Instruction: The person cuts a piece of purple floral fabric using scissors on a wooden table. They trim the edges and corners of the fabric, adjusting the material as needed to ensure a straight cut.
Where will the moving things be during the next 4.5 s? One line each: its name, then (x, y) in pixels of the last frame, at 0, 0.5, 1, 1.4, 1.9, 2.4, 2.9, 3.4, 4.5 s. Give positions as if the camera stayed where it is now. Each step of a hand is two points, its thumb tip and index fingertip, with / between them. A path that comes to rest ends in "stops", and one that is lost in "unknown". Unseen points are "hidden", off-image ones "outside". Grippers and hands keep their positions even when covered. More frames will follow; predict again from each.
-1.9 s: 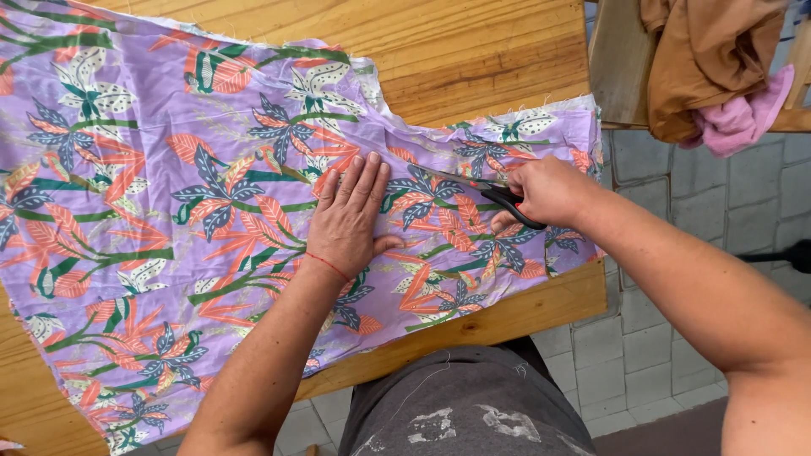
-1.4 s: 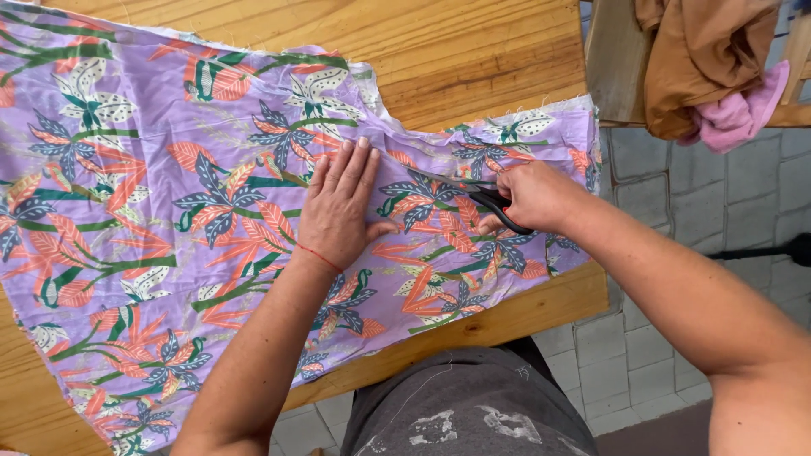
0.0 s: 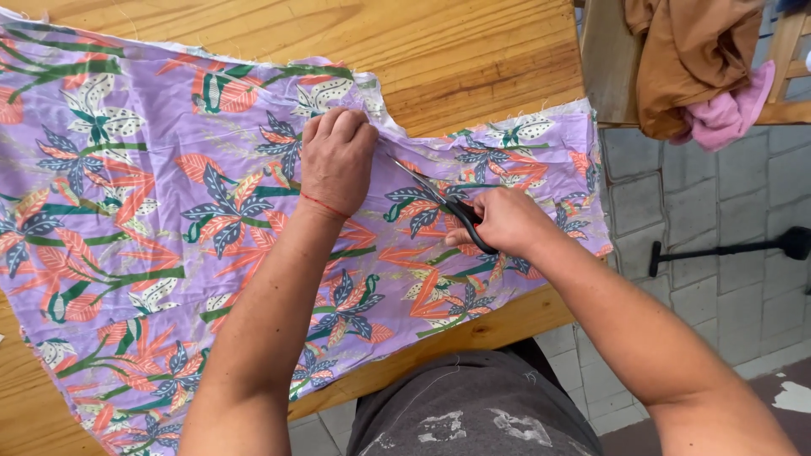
black-handled scissors: (450, 206) (449, 207) (443, 206) (438, 209) (441, 211) (437, 211) (432, 213) (425, 211) (410, 207)
left hand: (372, 127)/(370, 138) (366, 141)/(368, 151) (376, 131)/(378, 142) (378, 134)/(377, 135) (376, 135)/(376, 135) (374, 135)/(373, 136) (366, 141)/(365, 141) stops
right hand: (441, 244)/(485, 237) (443, 241)/(485, 236) (435, 244)/(473, 245) (427, 249)/(464, 250) (454, 243)/(468, 241) (448, 250)/(461, 255) (423, 252)/(454, 257) (407, 249)/(443, 259) (383, 236)/(415, 255)

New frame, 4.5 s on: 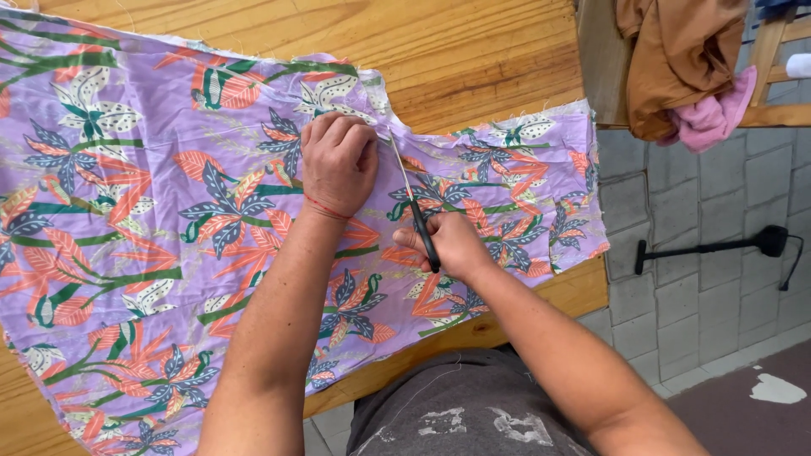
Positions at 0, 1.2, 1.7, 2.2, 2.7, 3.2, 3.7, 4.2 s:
black-handled scissors: (414, 206) (417, 203) (414, 198) (415, 196) (431, 185) (463, 156) (453, 151) (448, 151)
left hand: (369, 137)/(372, 139) (386, 127)/(380, 130) (386, 126)/(379, 130) (385, 125)/(378, 130) (385, 126)/(378, 136) (383, 149)/(384, 137) (386, 160)/(385, 135) (386, 163)/(386, 137)
right hand: (388, 236)/(419, 255) (390, 231)/(420, 249) (387, 227)/(418, 243) (387, 225)/(421, 238) (417, 227)/(454, 229) (471, 198)/(509, 177) (464, 192)/(499, 170) (457, 193)/(493, 175)

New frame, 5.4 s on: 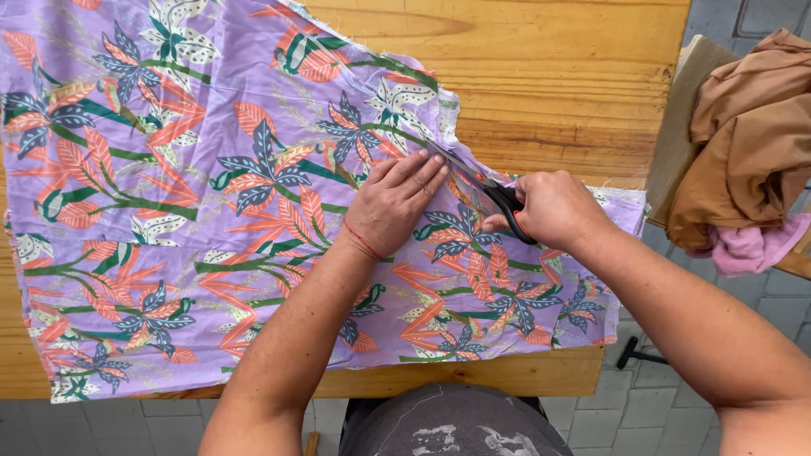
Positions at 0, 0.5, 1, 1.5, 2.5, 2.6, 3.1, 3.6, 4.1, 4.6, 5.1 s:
black-handled scissors: (488, 187) (481, 185) (477, 181) (470, 177) (455, 168) (455, 166) (448, 160) (439, 157) (431, 148) (422, 139) (414, 131)
purple floral fabric: (278, 205) (277, 206) (277, 206) (276, 206) (269, 212) (251, 207) (211, 164) (214, 155) (211, 155) (198, 154) (236, 177)
left hand: (430, 189)/(449, 169) (434, 192)/(450, 169) (434, 190)/(452, 168) (432, 188)/(449, 170) (404, 189)/(412, 163) (379, 167)/(371, 113) (352, 172)/(348, 81) (350, 168)/(346, 81) (350, 168)/(342, 77) (330, 166)/(316, 60) (292, 140)/(271, 34)
right hand: (481, 226)/(527, 217) (471, 227)/(516, 216) (471, 227)/(515, 217) (462, 216)/(507, 209) (447, 211)/(493, 203) (445, 208)/(491, 200) (442, 202)/(481, 196) (431, 200)/(473, 190) (420, 189)/(462, 183) (414, 182)/(456, 175) (404, 175)/(447, 169)

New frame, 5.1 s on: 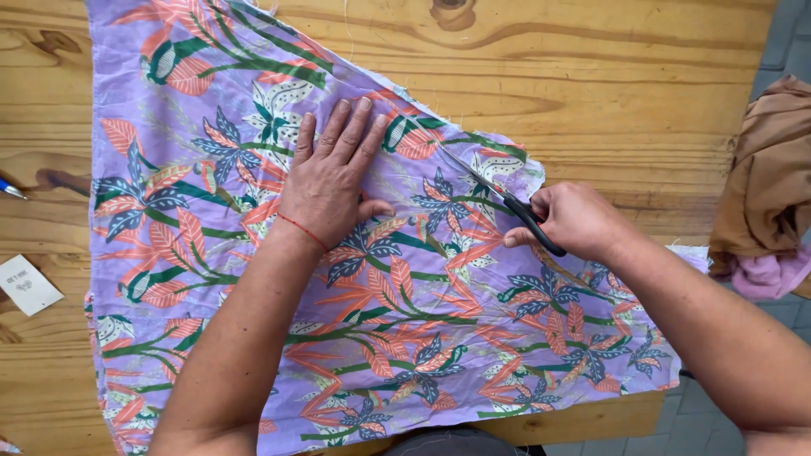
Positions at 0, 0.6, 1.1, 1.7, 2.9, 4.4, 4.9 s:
black-handled scissors: (509, 200) (499, 194) (492, 186) (502, 192) (483, 178) (458, 159) (452, 152)
purple floral fabric: (348, 256) (338, 258) (338, 253) (350, 263) (349, 264) (346, 260) (333, 251)
left hand: (401, 217)/(387, 118) (351, 205)/(333, 98) (369, 216)/(361, 117) (409, 246)/(415, 150) (413, 238)/(417, 147) (413, 239)/(417, 146) (386, 214)/(372, 120)
right hand: (503, 243)/(543, 236) (493, 236)/(535, 230) (488, 228)/(532, 219) (497, 236)/(539, 222) (476, 221)/(522, 212) (453, 205)/(496, 193) (450, 201)/(495, 187)

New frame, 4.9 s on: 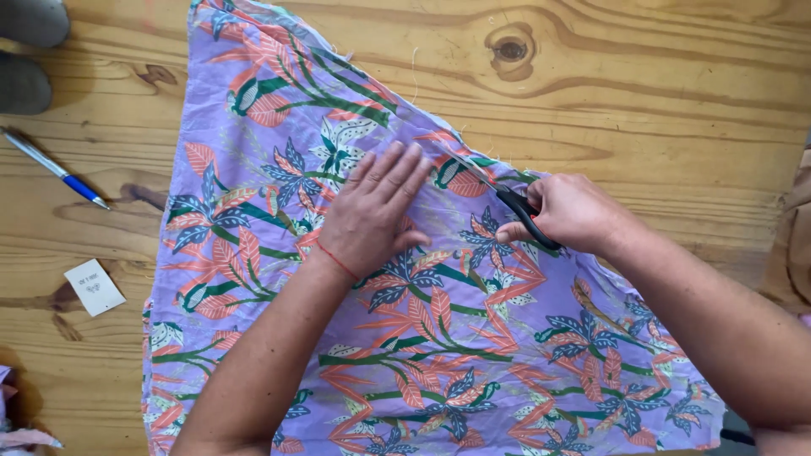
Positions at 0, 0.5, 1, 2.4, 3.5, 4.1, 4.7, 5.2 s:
black-handled scissors: (501, 193) (496, 186) (493, 180) (469, 163) (445, 153) (431, 143) (417, 135) (412, 130)
purple floral fabric: (385, 281) (386, 281) (387, 279) (383, 280) (382, 279) (379, 274) (385, 265) (377, 262)
left hand: (437, 249)/(431, 160) (410, 227)/(396, 134) (407, 222)/(393, 127) (405, 219)/(384, 124) (394, 209)/(371, 115) (308, 149)/(262, 59) (261, 61)/(191, 31) (208, 43)/(178, 19)
right hand: (496, 239)/(540, 229) (492, 230)/(534, 219) (491, 223)/(533, 214) (462, 208)/(507, 194) (438, 194)/(484, 183) (428, 187)/(469, 179) (415, 184)/(454, 169) (410, 178)/(455, 160)

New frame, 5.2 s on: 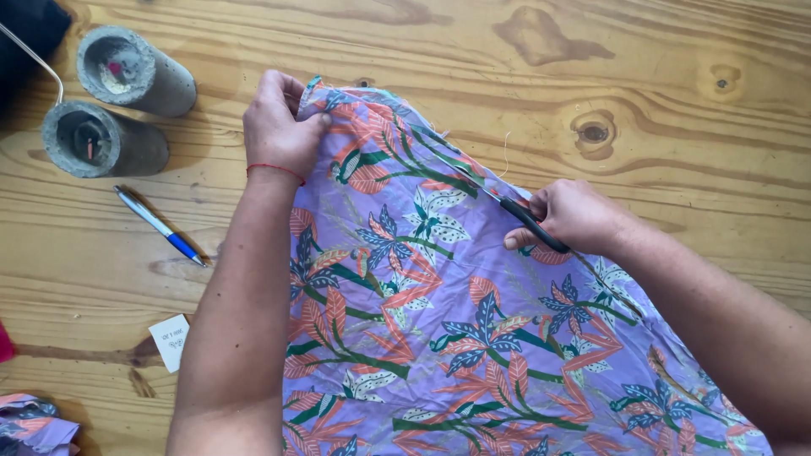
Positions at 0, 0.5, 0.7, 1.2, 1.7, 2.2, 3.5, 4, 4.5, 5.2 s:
black-handled scissors: (506, 203) (493, 191) (493, 185) (483, 179) (471, 173) (462, 168) (436, 154) (424, 143) (412, 136) (405, 135)
left hand: (324, 120)/(302, 100) (352, 111)/(295, 96) (351, 117)/(307, 102) (324, 107)/(309, 90) (296, 124)/(307, 115) (325, 115)/(296, 91) (329, 108)/(296, 87) (332, 113)/(306, 95) (328, 110)/(313, 100) (315, 113)/(308, 111)
right hand: (503, 247)/(548, 233) (488, 233)/(538, 219) (488, 232)/(536, 220) (480, 224)/(531, 210) (469, 217)/(519, 203) (457, 211)/(510, 196) (433, 197)/(480, 189) (419, 190)/(467, 186) (407, 182)/(455, 176) (403, 181)/(454, 169)

